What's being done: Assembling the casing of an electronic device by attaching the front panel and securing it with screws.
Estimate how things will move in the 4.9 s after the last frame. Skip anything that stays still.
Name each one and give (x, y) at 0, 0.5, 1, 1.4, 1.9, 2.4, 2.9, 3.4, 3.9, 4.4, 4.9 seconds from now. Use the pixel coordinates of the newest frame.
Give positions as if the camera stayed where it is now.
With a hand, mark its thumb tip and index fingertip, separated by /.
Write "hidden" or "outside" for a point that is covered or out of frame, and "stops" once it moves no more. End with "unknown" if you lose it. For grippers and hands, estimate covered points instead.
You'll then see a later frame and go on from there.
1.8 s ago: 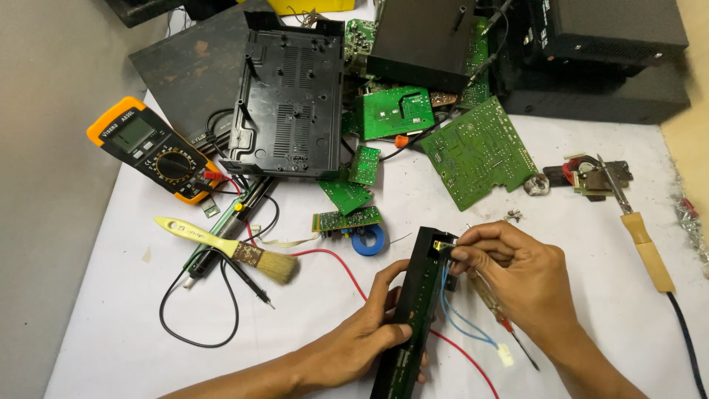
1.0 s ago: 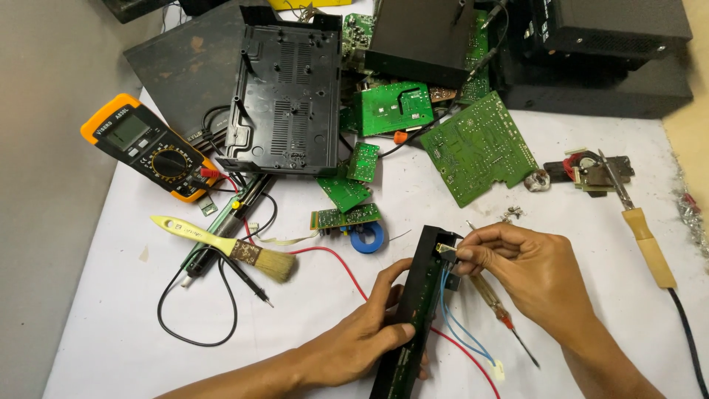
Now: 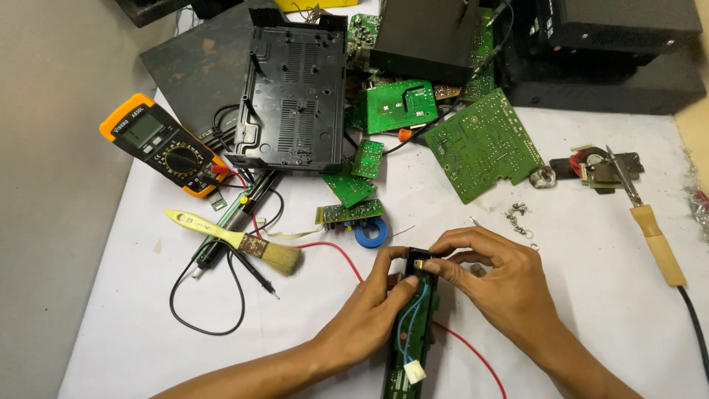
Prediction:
long black front panel with green circuit board: (411, 326) (407, 317) (398, 305) (398, 302) (401, 303) (404, 301) (397, 296) stops
small switch with blue wires and white connector: (423, 267) (430, 257) (414, 250) (420, 250) (422, 253) (424, 254) (413, 254) stops
left hand: (413, 276)/(416, 263) (423, 250)/(418, 255) (410, 240)/(406, 248) (413, 242)/(410, 250) (417, 246)/(415, 253) (419, 248)/(418, 253) (409, 244)/(407, 249) stops
right hand: (427, 264)/(432, 256) (435, 251)/(440, 242) (460, 235)/(458, 232) (445, 267)/(451, 244) (442, 271)/(437, 244) (444, 270)/(437, 242) (553, 198)/(543, 189) (530, 221)/(524, 213) (534, 228)/(517, 219) (516, 227)/(526, 224) (523, 228)/(525, 224)

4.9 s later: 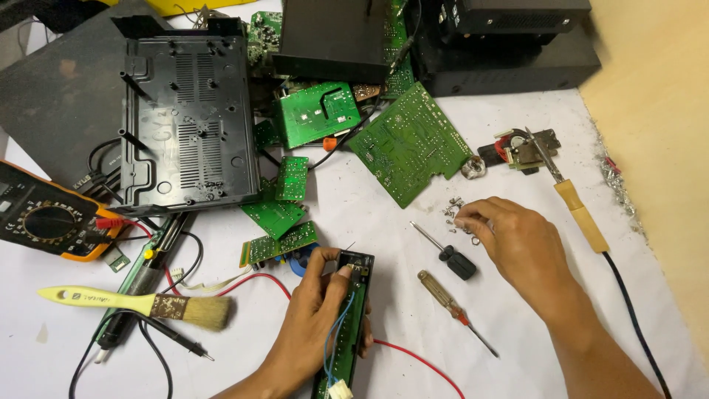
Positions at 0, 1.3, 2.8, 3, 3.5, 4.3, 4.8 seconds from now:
long black front panel with green circuit board: (345, 327) (346, 335) (347, 355) (346, 353) (346, 349) stops
small switch with blue wires and white connector: (356, 276) (361, 275) (379, 279) stops
stubby black-handled screwdriver: (451, 257) (451, 257) hidden hidden (445, 250) (461, 267) (427, 290)
left hand: (349, 267)/(349, 268) (356, 267)/(351, 274) (368, 273)/(362, 273) stops
right hand: (461, 224)/(463, 218) (413, 273)/(411, 264) (398, 284)/(403, 277) (393, 279)/(403, 277) (430, 257)/(433, 262) (457, 282)/(455, 254) (421, 302)/(421, 276)

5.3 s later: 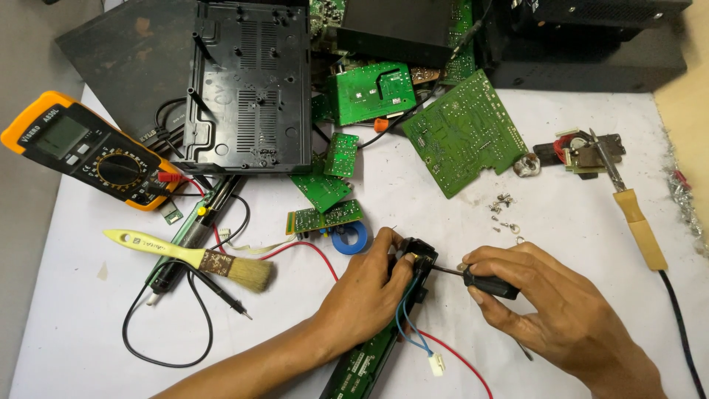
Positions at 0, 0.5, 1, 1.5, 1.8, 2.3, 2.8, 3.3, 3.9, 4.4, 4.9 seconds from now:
stubby black-handled screwdriver: (480, 282) (479, 280) (474, 288) (471, 289) (472, 289) (468, 289) (468, 286) (467, 283) (464, 272) (459, 279) (455, 278)
right hand: (471, 293)/(478, 269) (471, 288)/(476, 266) (469, 301)/(474, 275) (467, 302)/(470, 277) (468, 302)/(470, 277) (465, 303)/(468, 280) (460, 294)/(470, 278) (446, 291)/(468, 271) (445, 285)/(461, 255) (448, 298)/(456, 271) (443, 298)/(456, 276)

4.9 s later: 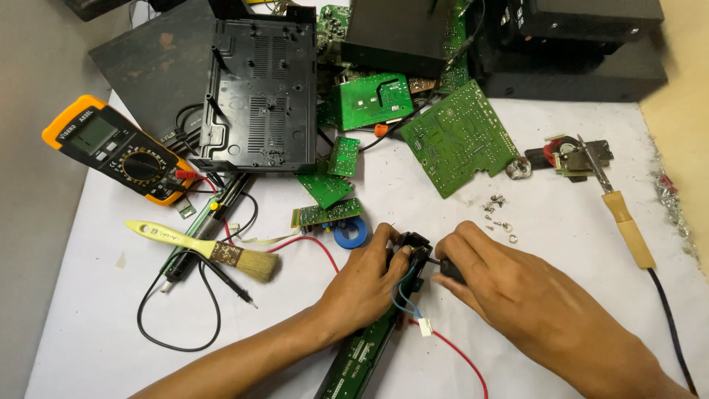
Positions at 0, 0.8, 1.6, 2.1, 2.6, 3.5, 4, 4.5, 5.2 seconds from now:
right hand: (438, 286)/(450, 265) (438, 286)/(456, 270) (434, 273)/(462, 260) (424, 270)/(467, 266) (427, 259)/(471, 262) (422, 271)/(470, 275) (433, 274)/(460, 256) (428, 268)/(455, 264) (448, 284)/(456, 274)

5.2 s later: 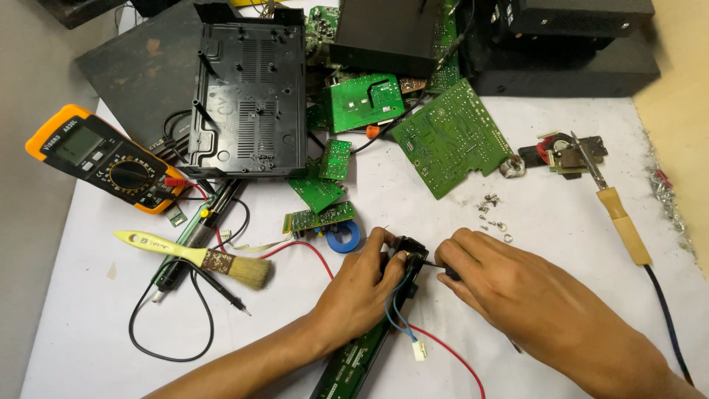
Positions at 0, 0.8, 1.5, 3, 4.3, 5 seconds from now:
long black front panel with green circuit board: (373, 326) (375, 325) (385, 308) (384, 314) (394, 323) (393, 322)
small switch with blue wires and white connector: (412, 262) (413, 263) (409, 263) (412, 261) (430, 281) (427, 280)
stubby black-handled screwdriver: (450, 269) (523, 247) (527, 211) (513, 240) (458, 269) (458, 267)
left hand: (403, 253)/(398, 254) (396, 261)/(398, 257) (395, 259)/(400, 257) (391, 257)/(406, 247) (420, 279)/(420, 242) (417, 277)/(418, 243)
right hand: (441, 284)/(449, 273) (492, 251)/(498, 235) (510, 214)/(511, 202) (476, 243)/(479, 232) (434, 265)/(437, 264) (429, 265)/(430, 262)

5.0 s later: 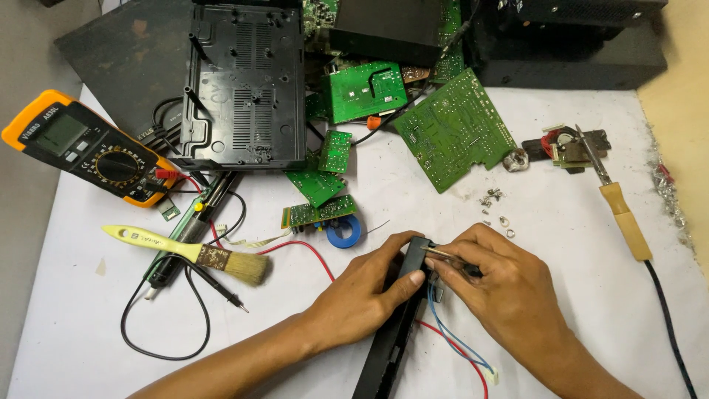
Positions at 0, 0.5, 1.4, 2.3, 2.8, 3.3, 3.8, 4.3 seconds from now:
long black front panel with green circuit board: (395, 320) (397, 319) (387, 326) (406, 273) (441, 238) (365, 324) (348, 327) (345, 327)
small switch with blue wires and white connector: (431, 277) (431, 276) (424, 270) (408, 271) (417, 260) (425, 250) (404, 256) (402, 250)
stubby black-handled screwdriver: (463, 265) (462, 265) (457, 269) (465, 266) (478, 248) (484, 247) (452, 258) (443, 256)
left hand: (422, 275)/(421, 239) (423, 277)/(419, 237) (411, 267)/(417, 238) (398, 269)/(410, 234) (401, 252)/(453, 206) (410, 267)/(407, 222) (391, 267)/(390, 241) (389, 255)/(393, 253)
right hand: (433, 262)/(434, 259) (432, 259)/(436, 257) (435, 261)/(423, 246) (425, 280)/(431, 239) (439, 251)/(440, 219) (447, 249)/(447, 222) (432, 260)/(427, 255) (428, 256)/(427, 247)

